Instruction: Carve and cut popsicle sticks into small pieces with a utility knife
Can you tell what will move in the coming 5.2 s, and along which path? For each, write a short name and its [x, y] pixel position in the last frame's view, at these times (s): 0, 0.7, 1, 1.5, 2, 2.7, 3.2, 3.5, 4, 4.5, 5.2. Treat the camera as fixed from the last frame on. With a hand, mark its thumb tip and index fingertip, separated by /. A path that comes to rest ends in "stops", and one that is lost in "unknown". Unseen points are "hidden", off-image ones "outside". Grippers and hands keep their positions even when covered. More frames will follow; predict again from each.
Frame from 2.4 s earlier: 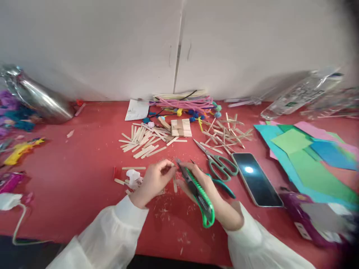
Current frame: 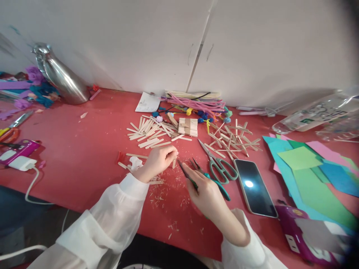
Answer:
right hand: [191, 180]/[180, 165] [188, 181]/[179, 164] [188, 182]/[179, 165] [186, 177]/[181, 162] [190, 180]/[181, 165] [183, 176]/[180, 163] [189, 179]/[181, 164] [190, 181]/[182, 165] [183, 177]/[180, 163] [188, 178]/[182, 163] [188, 179]/[181, 164]

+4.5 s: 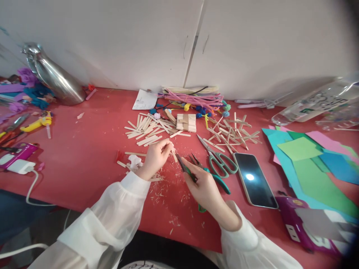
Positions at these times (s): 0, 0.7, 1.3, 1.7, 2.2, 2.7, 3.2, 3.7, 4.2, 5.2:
green utility knife: [192, 180] [191, 181] [192, 180] [195, 183] [195, 177] [199, 173] [198, 173] [196, 180] [194, 177] [199, 172]
wooden popsicle stick: [174, 154] [175, 155] [176, 153] [177, 147] [186, 146] [183, 144] [185, 146] [187, 146] [185, 144] [184, 144]
left hand: [173, 144]/[173, 151] [175, 147]/[174, 152] [176, 146]/[175, 152] [175, 146]/[174, 148] [178, 148]/[175, 150] [178, 149]/[177, 152] stops
right hand: [187, 174]/[181, 160] [187, 175]/[180, 160] [187, 174]/[180, 158] [188, 166]/[183, 154] [191, 167]/[188, 153] [194, 167]/[189, 153] [193, 168]/[189, 153] [190, 167]/[187, 156] [188, 167]/[185, 153] [194, 167]/[189, 153]

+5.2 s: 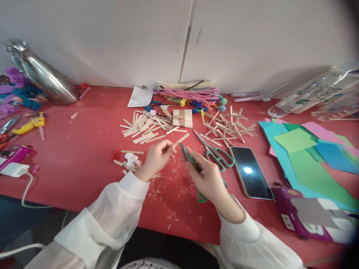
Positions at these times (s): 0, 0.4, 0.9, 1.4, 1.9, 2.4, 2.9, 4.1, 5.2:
green utility knife: [195, 167] [194, 167] [195, 177] [195, 175] [193, 169] [194, 168] [191, 177] [189, 174] [192, 171]
left hand: [175, 147]/[174, 151] [174, 148]/[173, 152] [174, 148]/[175, 151] [178, 146]/[175, 150] [177, 146]/[176, 150] [177, 147]/[177, 149] [177, 148]/[176, 151] [176, 148]/[176, 152] [184, 155]/[181, 159]
right hand: [190, 163]/[185, 149] [190, 163]/[186, 150] [186, 162]/[182, 150] [187, 160]/[184, 147] [188, 163]/[185, 149] [189, 164]/[184, 149] [184, 165]/[182, 151] [184, 166]/[181, 152] [180, 159]/[185, 146]

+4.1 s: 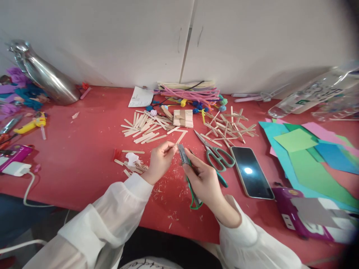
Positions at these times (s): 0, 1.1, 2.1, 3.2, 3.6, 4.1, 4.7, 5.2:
green utility knife: [190, 174] [193, 171] [189, 171] [184, 167] [188, 182] [189, 174] stops
wooden popsicle stick: [180, 139] [184, 146] [172, 147] [174, 152] stops
left hand: [177, 148]/[177, 152] [185, 154]/[182, 158] [174, 145]/[172, 148] [175, 145]/[175, 152] [172, 145]/[173, 151] [173, 145]/[172, 151] [174, 147]/[174, 155] [172, 144]/[172, 152]
right hand: [185, 165]/[182, 151] [181, 159]/[186, 146] [184, 166]/[177, 152] [187, 171]/[178, 155] [179, 165]/[177, 153] [185, 169]/[178, 155] stops

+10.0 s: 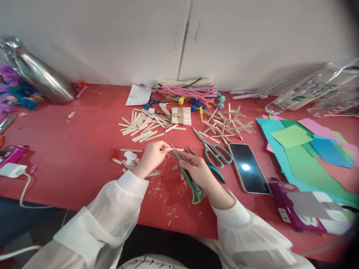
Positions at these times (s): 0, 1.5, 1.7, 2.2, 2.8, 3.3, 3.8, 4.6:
green utility knife: [189, 176] [192, 174] [198, 162] [190, 168] [200, 161] [193, 161] [190, 165] [185, 162]
wooden popsicle stick: [175, 149] [178, 142] [177, 145] [180, 145] [187, 152] [177, 140] [180, 141] [177, 147]
left hand: [170, 148]/[170, 151] [170, 143]/[170, 144] [170, 143]/[170, 144] [183, 152]/[181, 154] [182, 155]/[175, 163] [170, 144]/[168, 149] [172, 146]/[170, 151] [171, 149]/[170, 154]
right hand: [179, 161]/[175, 152] [183, 157]/[179, 146] [192, 150]/[195, 138] [181, 156]/[183, 147] [192, 148]/[195, 143] [187, 157]/[185, 146] [186, 162]/[182, 152] [189, 166]/[181, 153]

